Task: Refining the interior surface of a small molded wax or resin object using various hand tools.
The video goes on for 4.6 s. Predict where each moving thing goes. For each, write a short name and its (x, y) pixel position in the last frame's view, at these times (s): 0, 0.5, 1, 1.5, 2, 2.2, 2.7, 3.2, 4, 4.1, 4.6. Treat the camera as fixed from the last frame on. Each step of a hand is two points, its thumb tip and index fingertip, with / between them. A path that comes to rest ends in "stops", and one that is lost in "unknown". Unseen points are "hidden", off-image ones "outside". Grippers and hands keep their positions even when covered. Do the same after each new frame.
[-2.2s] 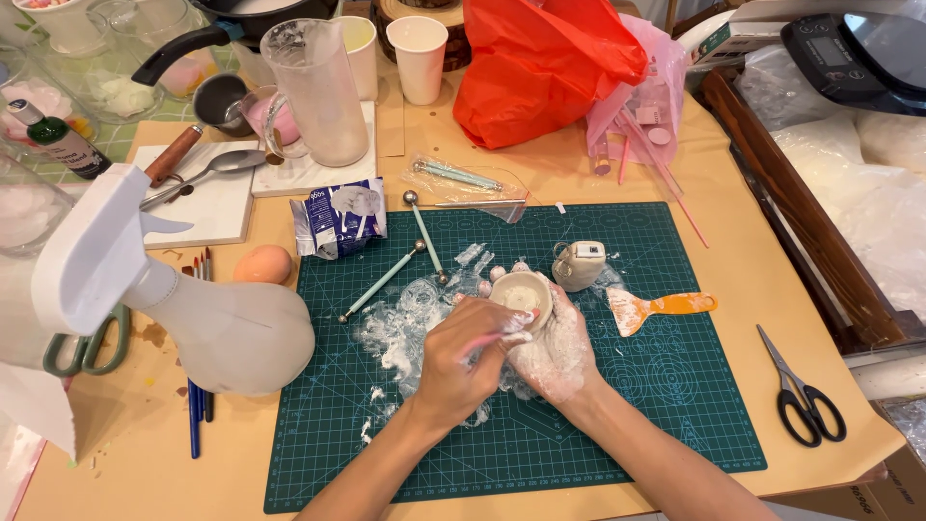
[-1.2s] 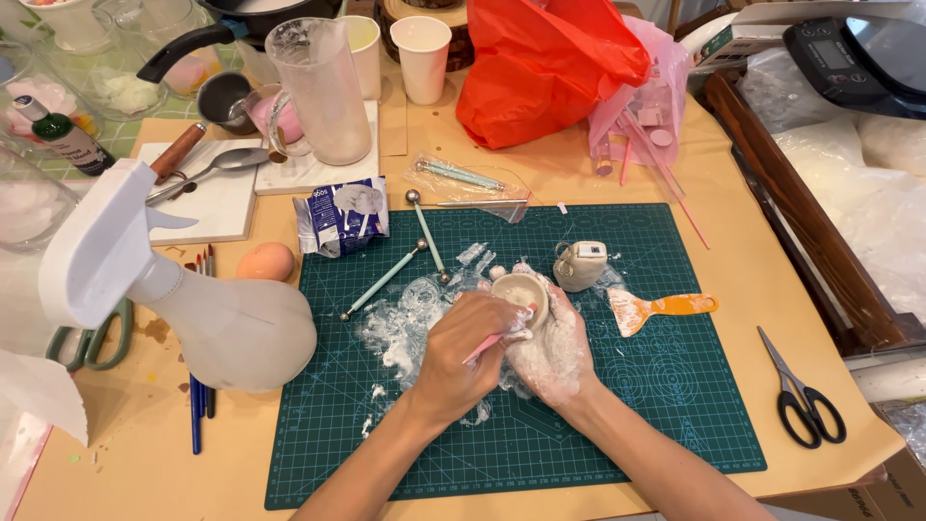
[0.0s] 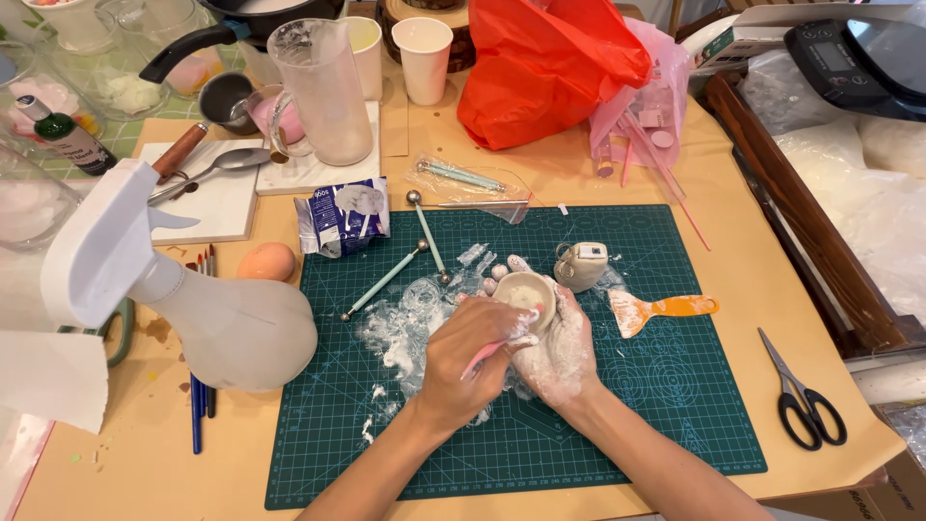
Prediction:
pink sculpting tool: (496, 343) (493, 337) (493, 339) (502, 343) (495, 334) (502, 339) (496, 335) (493, 330) (484, 321) stops
right hand: (552, 278)/(511, 261) (554, 280)/(516, 262) (555, 280)/(515, 264) (559, 273)/(522, 259) (559, 272)/(526, 258) stops

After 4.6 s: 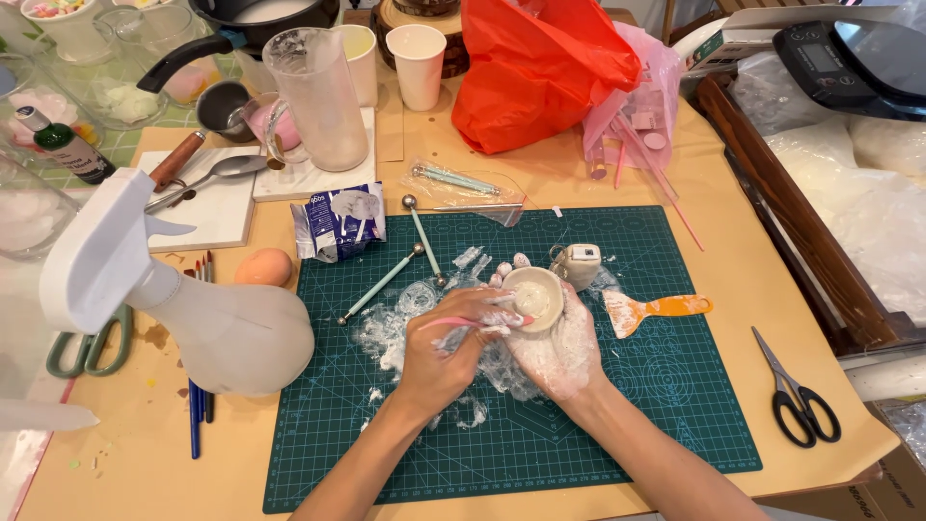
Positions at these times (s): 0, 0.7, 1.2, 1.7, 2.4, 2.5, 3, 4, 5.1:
small beige molded bowl: (531, 298) (530, 299) (514, 314) (513, 317) (507, 321) (508, 323) (506, 322) (511, 321) (522, 308)
pink sculpting tool: (475, 321) (470, 319) (428, 272) (455, 285) (456, 285) (452, 284) (456, 288) (456, 286) (480, 348)
left hand: (497, 330)/(509, 318) (491, 325)/(504, 317) (440, 271)/(443, 267) (466, 290)/(465, 284) (462, 293)/(462, 279) (460, 291)/(459, 279) (460, 292)/(459, 279) (463, 293)/(459, 281) (506, 335)/(489, 335)
right hand: (556, 275)/(521, 264) (555, 275)/(520, 262) (536, 273)/(494, 274) (528, 280)/(495, 276) (521, 284)/(478, 280) (521, 284)/(475, 279) (520, 285)/(476, 281) (524, 284)/(474, 275) (547, 278)/(499, 259)

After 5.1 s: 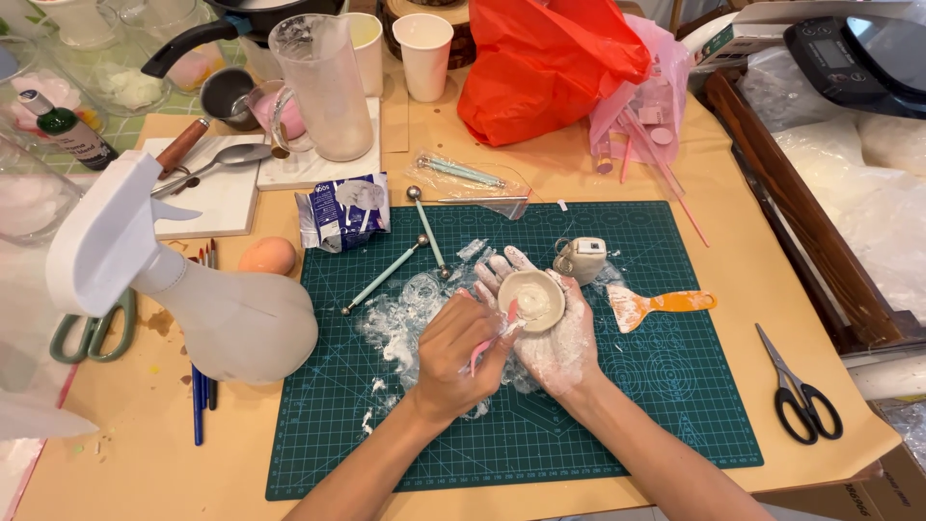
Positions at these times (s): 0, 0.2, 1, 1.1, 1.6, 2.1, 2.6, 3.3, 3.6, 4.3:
small beige molded bowl: (531, 301) (533, 299) (519, 308) (520, 304) (524, 302) (529, 285) (530, 292) (524, 305) (519, 302) (512, 312)
pink sculpting tool: (489, 340) (491, 338) (383, 277) (383, 291) stops
long blue flat paintbrush: (197, 362) (197, 362) (197, 362) (197, 362) (197, 362) (197, 362) outside (463, 237) (467, 265) (442, 261)
left hand: (516, 328)/(500, 328) (516, 331)/(501, 331) (400, 312)/(409, 279) (444, 331)/(442, 294) (204, 379)/(173, 359) (182, 368)/(159, 367) (44, 414)/(15, 401) (431, 208)/(451, 225) (460, 252)/(467, 258) (466, 269)/(468, 269)
right hand: (558, 271)/(509, 251) (559, 270)/(511, 250) (538, 267)/(494, 279) (541, 267)/(504, 277) (539, 266)/(509, 271) (542, 250)/(513, 256) (543, 254)/(514, 262) (552, 266)/(505, 275) (548, 257)/(503, 272) (540, 263)/(500, 276)

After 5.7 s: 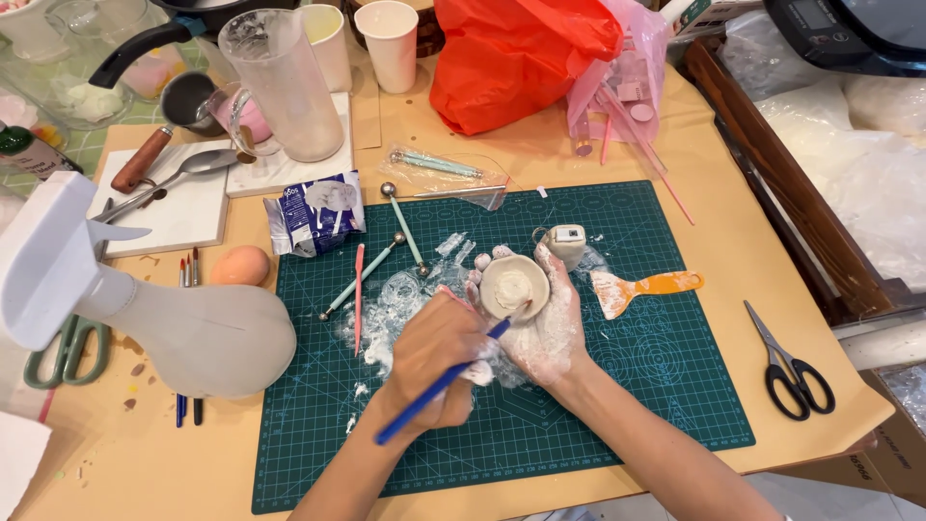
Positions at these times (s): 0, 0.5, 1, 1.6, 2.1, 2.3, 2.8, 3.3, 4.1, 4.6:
long blue flat paintbrush: (451, 373) (441, 358) (425, 343) (429, 339) (431, 345) (433, 333) (407, 299) (411, 294) (394, 288) (328, 259)
left hand: (485, 353)/(485, 347) (465, 342)/(470, 339) (460, 331)/(460, 333) (464, 331)/(460, 329) (467, 334)/(463, 332) (467, 329)/(462, 329) (434, 297)/(438, 302) (433, 294)/(437, 300) (423, 289)/(431, 295) (322, 252)/(337, 253)

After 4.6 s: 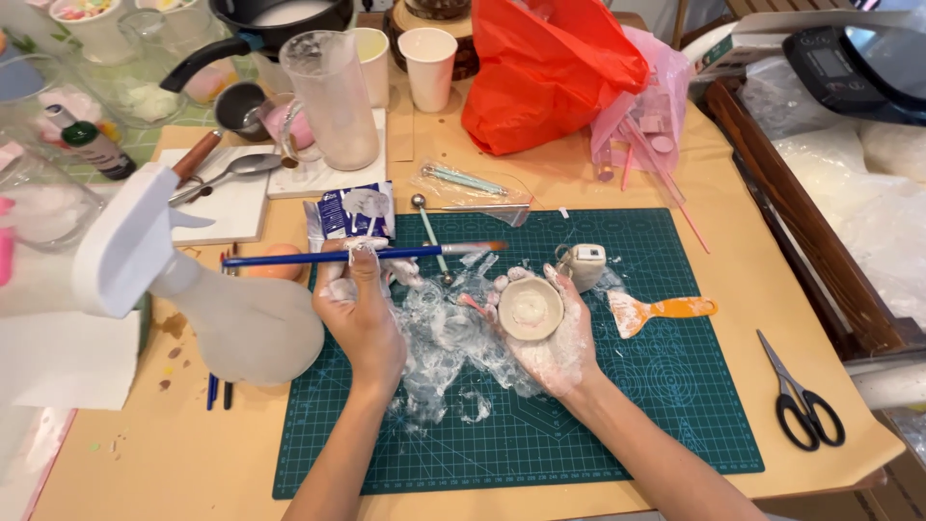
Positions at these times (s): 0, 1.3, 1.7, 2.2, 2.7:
small beige molded bowl: (530, 308) (498, 352) (461, 371) (422, 392) (249, 473)
long blue flat paintbrush: (368, 255) (449, 375) (415, 394) (381, 416) (174, 508)
thin black paintbrush: (231, 329) (231, 329) (231, 329) (166, 320) (134, 347)
left hand: (364, 247)/(376, 250) (290, 399)/(283, 379) (216, 340)/(191, 333) (163, 348)/(154, 351) (134, 403)/(125, 384)
right hand: (553, 267)/(518, 276) (505, 288)/(451, 317) (465, 306)/(419, 340) (417, 328)/(367, 374) (221, 428)/(191, 471)

